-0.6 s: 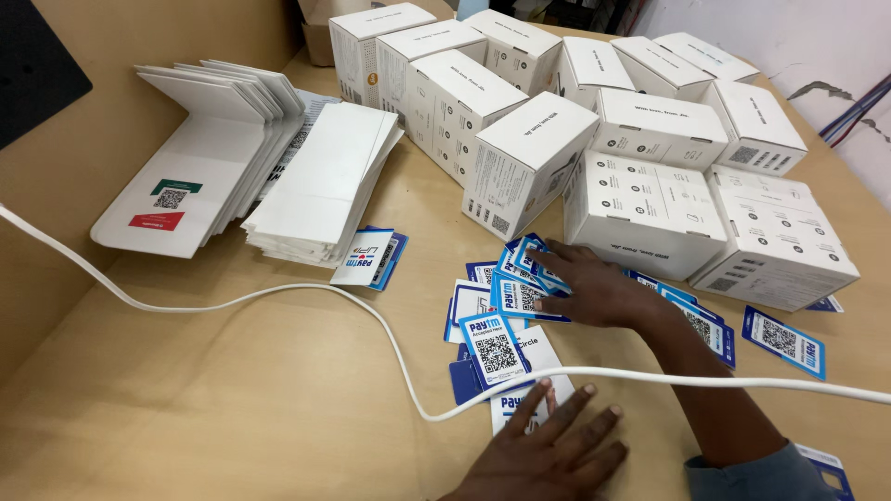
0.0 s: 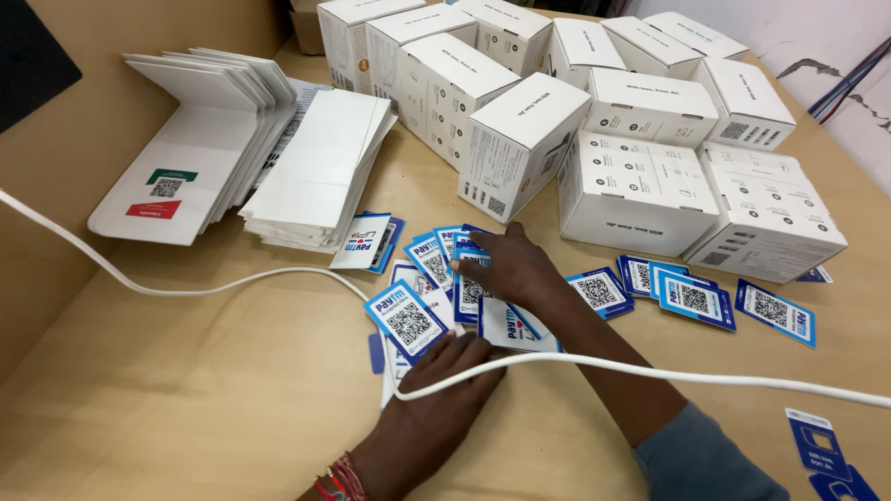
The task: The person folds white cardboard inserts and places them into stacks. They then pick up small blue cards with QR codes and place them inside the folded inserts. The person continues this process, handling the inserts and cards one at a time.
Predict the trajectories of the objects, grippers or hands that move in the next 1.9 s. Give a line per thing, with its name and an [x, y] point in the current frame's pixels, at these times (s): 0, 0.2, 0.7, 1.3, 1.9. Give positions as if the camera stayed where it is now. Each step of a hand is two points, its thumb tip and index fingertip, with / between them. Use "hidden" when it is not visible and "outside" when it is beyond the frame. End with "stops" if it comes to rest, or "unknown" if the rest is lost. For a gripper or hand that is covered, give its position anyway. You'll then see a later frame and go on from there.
blue Paytm QR card: [406, 321] [362, 316] [384, 329] [384, 329] [325, 308]
white Paytm UPI card: [395, 370] [343, 368] [307, 378] stops
bunch of blue QR cards: [457, 267] [428, 263] [411, 278] [411, 278] [410, 261]
bunch of blue QR cards: [661, 289] [661, 289] [605, 303] [645, 295] [518, 289]
white Paytm UPI card: [517, 326] [491, 317] [491, 317] [498, 299] [453, 282]
left hand: [472, 395]/[498, 362] [440, 367]/[448, 349] [521, 418]/[537, 393] [552, 329]/[535, 274] [411, 306]/[380, 254]
right hand: [453, 268]/[474, 235] [417, 255]/[444, 224] [587, 279]/[608, 286] [672, 327]/[682, 269] [518, 287]/[523, 292]

